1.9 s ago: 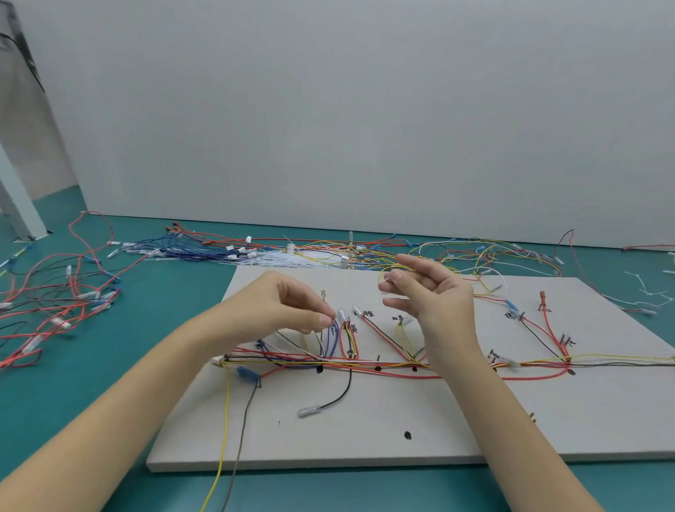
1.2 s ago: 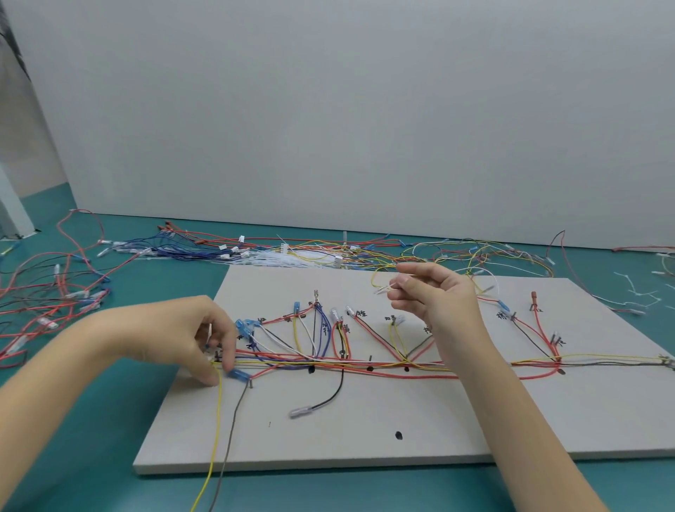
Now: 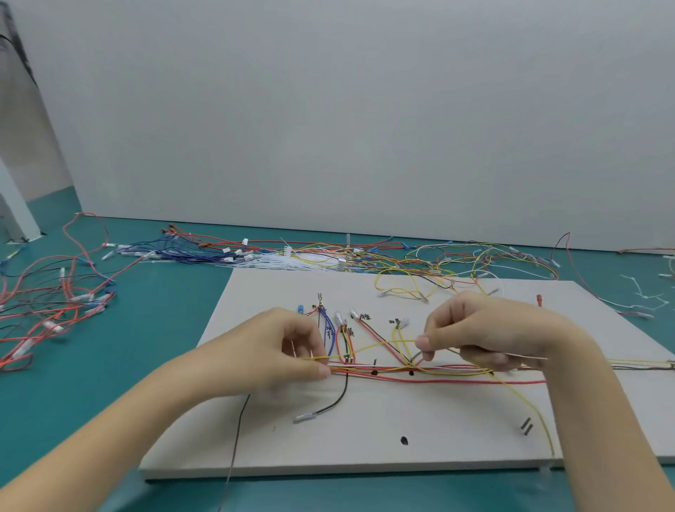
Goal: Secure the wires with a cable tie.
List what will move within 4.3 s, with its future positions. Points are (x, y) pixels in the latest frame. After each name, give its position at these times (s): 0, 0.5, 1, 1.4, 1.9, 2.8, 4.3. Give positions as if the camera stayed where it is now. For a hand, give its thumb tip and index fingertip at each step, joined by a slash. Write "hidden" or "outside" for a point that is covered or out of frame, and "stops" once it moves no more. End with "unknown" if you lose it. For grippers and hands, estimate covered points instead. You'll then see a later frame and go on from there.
white cable tie: (517, 356) (500, 385) (409, 318) (344, 270) (340, 285) (324, 300) (319, 319)
yellow wire: (406, 341) (406, 370) (414, 388) (411, 386) (411, 385) (410, 388) (400, 385)
left hand: (333, 373)/(321, 369) (300, 369)/(308, 363) (305, 369)/(314, 368) (303, 373)/(305, 373) (304, 373)/(304, 373) (305, 365)/(317, 361) (297, 372)/(303, 363)
right hand: (417, 345)/(434, 362) (429, 373)/(443, 381) (387, 316)/(357, 315) (349, 280)/(348, 274) (341, 287)/(334, 281) (330, 287)/(325, 286) (329, 303)/(324, 295)

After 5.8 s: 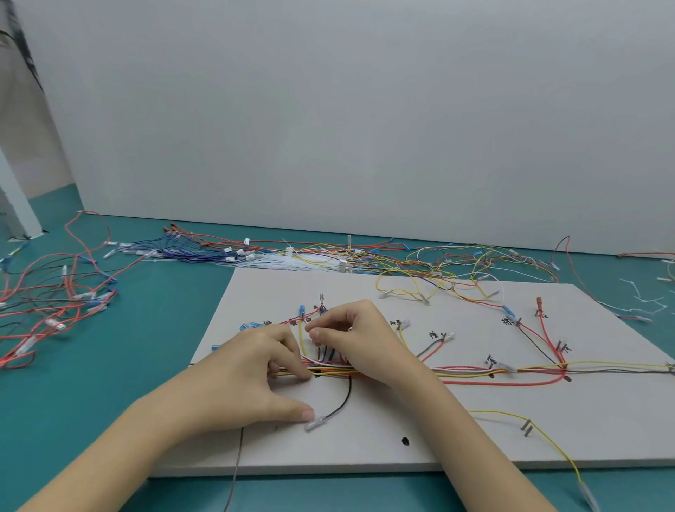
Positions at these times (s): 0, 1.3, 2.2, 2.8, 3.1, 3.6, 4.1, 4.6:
left hand: (317, 412)/(319, 382) (308, 346)/(308, 356) (293, 365)/(278, 347) (303, 346)/(285, 338) (306, 346)/(282, 328) (308, 348)/(285, 328) (306, 348)/(274, 338) (305, 349)/(268, 340)

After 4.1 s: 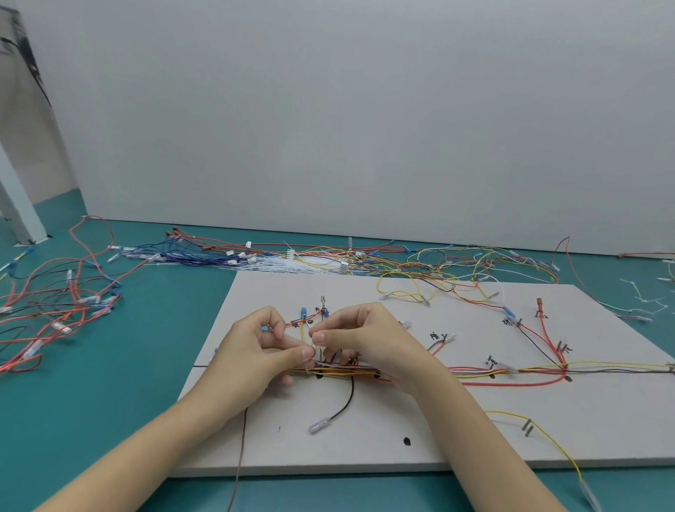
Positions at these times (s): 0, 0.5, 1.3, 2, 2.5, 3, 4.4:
left hand: (309, 350)/(277, 340) (307, 351)/(270, 342) (308, 352)/(267, 344) (310, 355)/(268, 350) (311, 365)/(277, 355) (317, 355)/(315, 349) (316, 355)/(314, 355)
right hand: (312, 339)/(309, 336) (311, 341)/(307, 339) (308, 343)/(303, 334) (314, 350)/(311, 334) (314, 353)/(311, 339) (315, 347)/(308, 334) (316, 335)/(307, 317)

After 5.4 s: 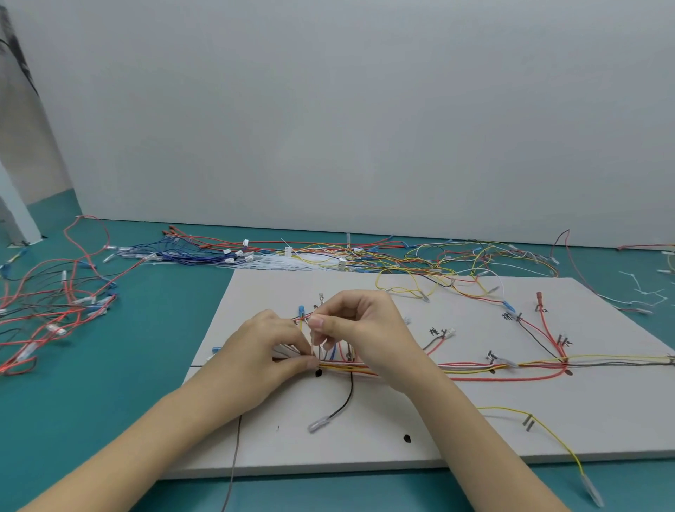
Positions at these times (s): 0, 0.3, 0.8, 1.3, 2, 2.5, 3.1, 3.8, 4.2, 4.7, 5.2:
white cable tie: (315, 346) (313, 347) (314, 346) (311, 349) (315, 365) stops
yellow wire: (485, 408) (485, 408) (485, 408) (485, 408) (485, 408) (405, 392) (435, 387) (369, 344) (387, 340) (379, 350) (380, 354)
brown wire: (235, 452) (235, 452) (235, 452) (235, 452) (235, 452) (270, 444) (368, 418) (371, 355) (376, 333) (373, 342) (373, 352)
left hand: (318, 364)/(313, 364) (320, 359)/(326, 358) (319, 350)/(318, 351) (316, 363)/(320, 369) (288, 330)/(295, 341) (255, 408)/(282, 395) (325, 392)/(322, 390) (341, 351)/(326, 360) (323, 355)/(320, 360) (328, 338)/(329, 355) (288, 350)/(293, 367)
right hand: (310, 320)/(310, 322) (308, 333)/(310, 334) (311, 326)/(313, 330) (303, 326)/(308, 337) (343, 282)/(343, 309) (382, 382)/(385, 373) (381, 359)/(383, 362) (357, 369)/(349, 364) (426, 333)/(409, 348) (411, 350)/(404, 371) (427, 355)/(420, 370)

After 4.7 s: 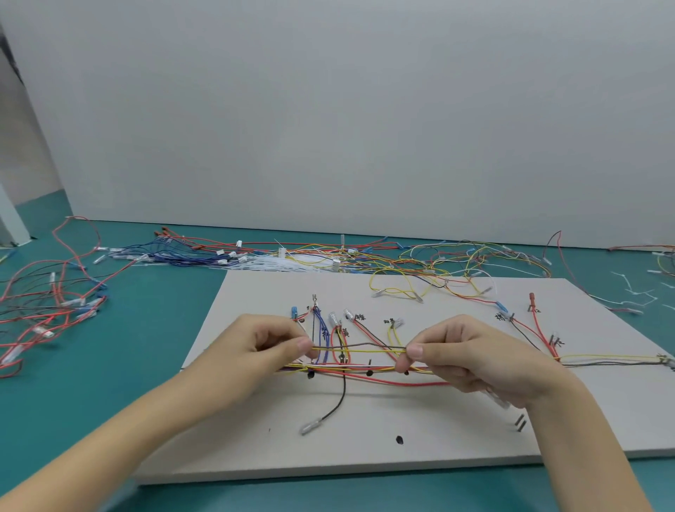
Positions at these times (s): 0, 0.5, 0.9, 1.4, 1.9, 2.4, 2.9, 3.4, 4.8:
yellow wire: (369, 352) (370, 355) (371, 370) (364, 375) (359, 386) (355, 401) (345, 364) (327, 377) (337, 398)
brown wire: (364, 343) (365, 353) (365, 362) (364, 377) (354, 384) (353, 409) (334, 378) (317, 380) (318, 389)
white wiring harness board: (405, 364) (405, 364) (405, 364) (405, 364) (405, 364) (405, 365) (402, 345) (401, 346) (391, 351)
left hand: (319, 339)/(320, 357) (279, 352)/(285, 369) (276, 372)/(293, 368) (272, 371)/(303, 380) (318, 461)/(331, 381) (325, 488)/(340, 400) (310, 430)/(313, 376) (278, 325)/(277, 332) (296, 347)/(292, 353)
right hand: (403, 351)/(396, 372) (418, 356)/(412, 371) (441, 351)/(426, 366) (442, 363)/(428, 373) (435, 372)/(434, 384) (426, 369)/(431, 372) (403, 342)/(393, 338) (394, 333)/(396, 342) (387, 341)/(393, 350)

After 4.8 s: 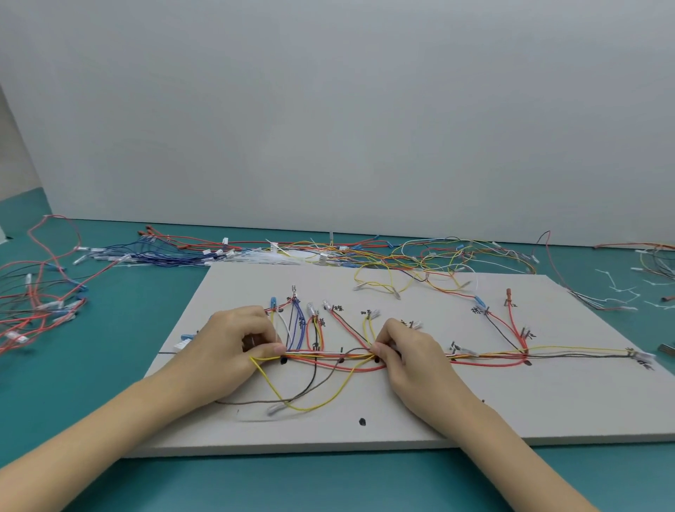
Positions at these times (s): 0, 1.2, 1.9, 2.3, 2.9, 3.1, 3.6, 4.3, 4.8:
yellow wire: (322, 403) (378, 342) (374, 343) (364, 358) (368, 374) (367, 378) (362, 378) (359, 380) (362, 398)
brown wire: (306, 392) (371, 330) (374, 341) (364, 357) (368, 372) (367, 375) (362, 375) (359, 377) (362, 395)
white wiring harness board: (380, 352) (362, 325) stops
left hand: (283, 349)/(279, 356) (377, 352)/(365, 320) (358, 342)/(363, 349) (351, 358)/(359, 361) (358, 374)/(360, 374) (357, 373)/(359, 376) (345, 370)/(349, 376) (342, 375)/(349, 378) (346, 393)/(354, 396)
right hand: (375, 342)/(381, 351) (384, 326)/(387, 335) (422, 339)/(417, 341) (436, 355)/(435, 347) (457, 364)/(445, 357) (456, 369)/(451, 358) (429, 320)/(430, 325) (353, 311)/(367, 325) (354, 330)/(375, 332)

